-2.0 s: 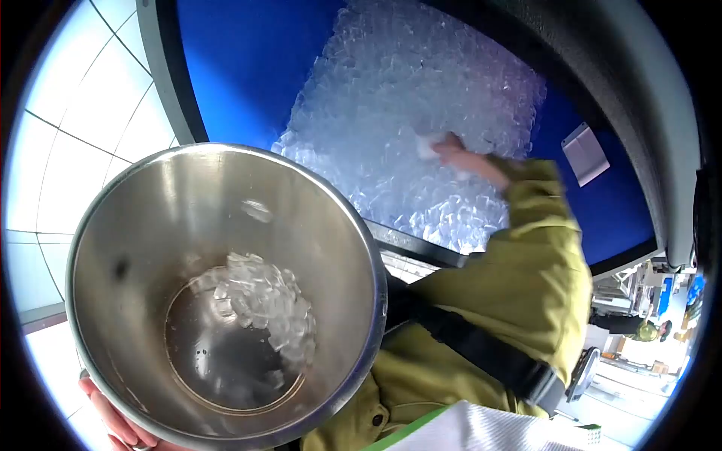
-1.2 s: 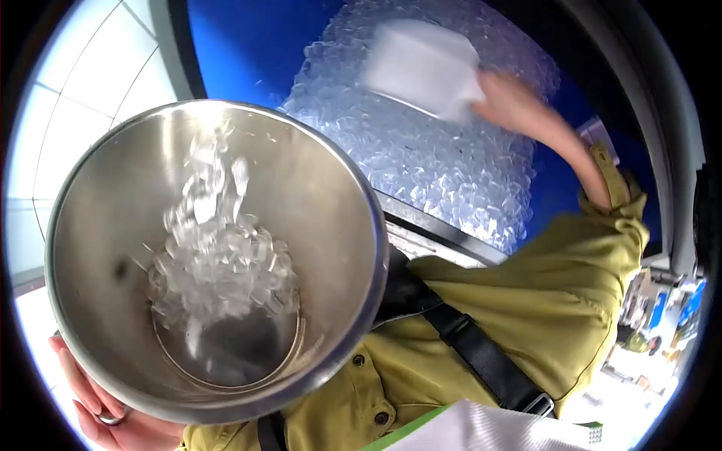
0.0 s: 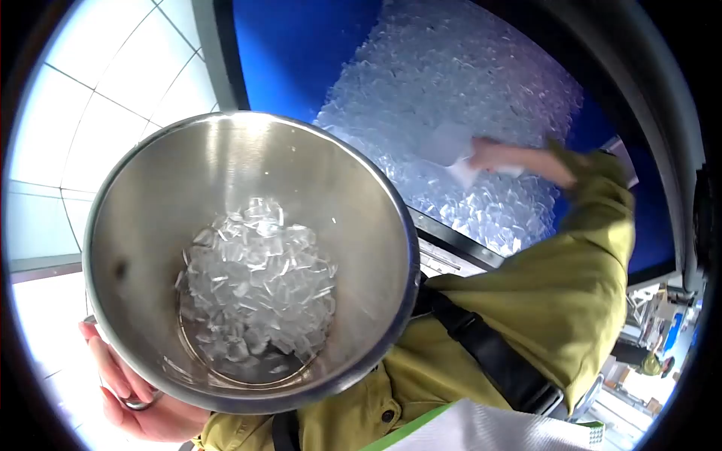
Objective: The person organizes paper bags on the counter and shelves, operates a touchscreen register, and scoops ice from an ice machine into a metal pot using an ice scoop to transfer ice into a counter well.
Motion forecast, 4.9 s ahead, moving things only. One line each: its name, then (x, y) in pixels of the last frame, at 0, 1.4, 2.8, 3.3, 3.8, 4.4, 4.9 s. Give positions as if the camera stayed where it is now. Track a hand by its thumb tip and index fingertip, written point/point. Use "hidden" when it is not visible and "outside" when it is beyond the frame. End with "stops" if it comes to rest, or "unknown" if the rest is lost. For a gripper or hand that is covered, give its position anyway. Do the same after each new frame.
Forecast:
stainless steel pot: (250, 263) (242, 259) (244, 272) (247, 278) (230, 267) (246, 279) (232, 265)
white plastic ice scoop: (447, 148) (362, 144) (381, 113) (388, 84) (359, 147) (321, 91) (343, 136)
left hand: (100, 384)/(95, 350) (93, 371)/(101, 353) (102, 384)/(100, 361) (112, 399)/(124, 401) (97, 379)/(89, 340) (111, 394)/(95, 349) (108, 383)/(102, 347)
right hand: (473, 162)/(463, 147) (374, 154)/(374, 148) (408, 148)/(410, 134) (461, 111)/(455, 97) (378, 154)/(386, 141) (427, 102)/(419, 84) (359, 162)/(364, 150)

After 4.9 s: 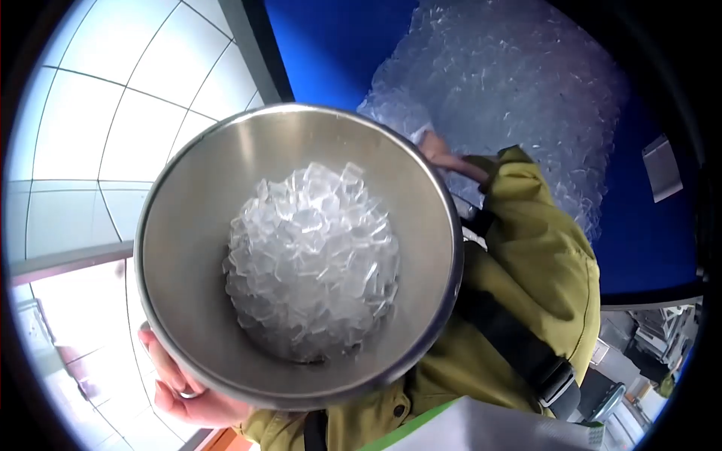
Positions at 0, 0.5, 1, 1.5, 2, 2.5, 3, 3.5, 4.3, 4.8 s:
stainless steel pot: (299, 256) (313, 269) (303, 259) (304, 278) (301, 271) (292, 271) (308, 294) (293, 270) (313, 271) (307, 289)
white plastic ice scoop: (399, 120) (359, 94) (441, 116) (437, 72) (496, 145) (402, 118) (302, 159) (416, 131) (420, 114) (416, 99)
left hand: (158, 380)/(153, 343) (174, 393)/(158, 349) (166, 383)/(184, 388) (174, 387)/(182, 382) (174, 391)/(166, 357) (167, 378)/(183, 380) (179, 390)/(186, 379) (176, 387)/(199, 393) (194, 391)/(196, 379) (201, 410)/(179, 368)
right hand: (416, 146)/(421, 133) (455, 106)/(450, 92) (459, 141)/(462, 130) (471, 114)/(475, 100) (530, 157)/(517, 136) (426, 151)/(432, 144) (470, 116)/(461, 102) (439, 166)/(441, 158) (524, 121)/(516, 110) (417, 123)/(427, 113)

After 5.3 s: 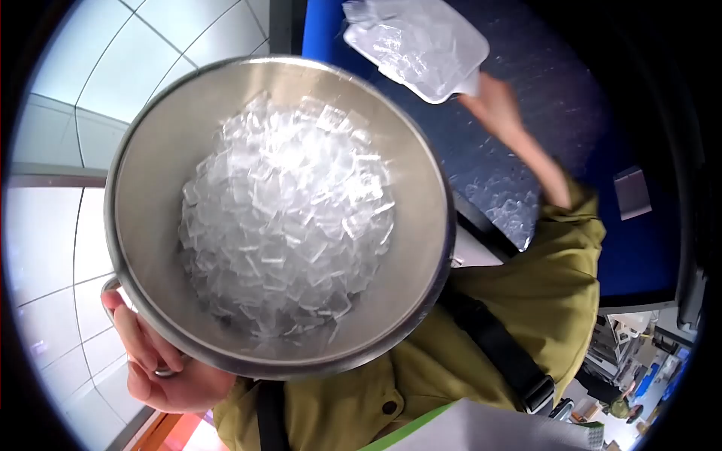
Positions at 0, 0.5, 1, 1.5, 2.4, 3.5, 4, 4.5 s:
stainless steel pot: (280, 216) (288, 207) (282, 214) (276, 221) (262, 228) (281, 219) (268, 251) (277, 218)
white plastic ice scoop: (417, 47) (444, 139) (422, 50) (471, 109) (402, 32) (386, 108) (290, 86) (595, 219)
left hand: (132, 357)/(113, 286) (140, 348)/(133, 313) (133, 352)/(142, 344) (130, 350)/(125, 322) (124, 355)/(140, 357) (138, 361)/(137, 332) (140, 355)/(149, 352) (132, 357)/(144, 346)
right hand: (460, 96)/(466, 79) (466, 157)/(469, 154) (440, 97)/(448, 89) (508, 132)/(504, 118) (469, 76)/(467, 61) (401, 146)/(411, 143) (436, 86)/(441, 76) (560, 218)/(562, 212)

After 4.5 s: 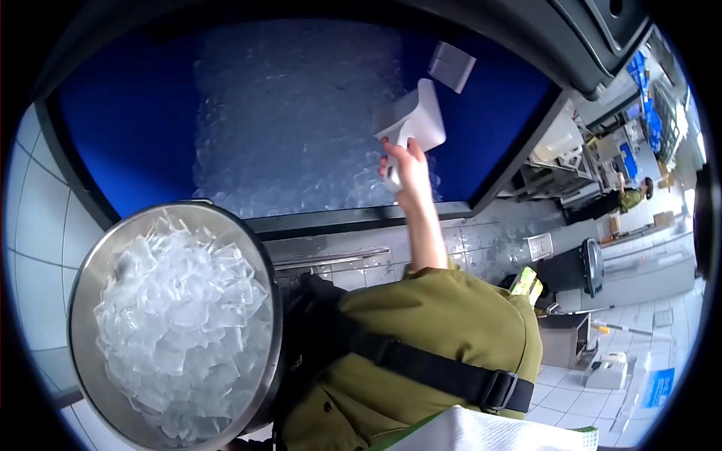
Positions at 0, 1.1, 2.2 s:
stainless steel pot: (176, 327) (214, 355) (367, 351)
white plastic ice scoop: (412, 118) (474, 53) (474, 53)
left hand: outside (247, 450)/(253, 449) (419, 381)/(431, 381)
right hand: (390, 147)/(391, 140) (237, 241)/(230, 235) unknown

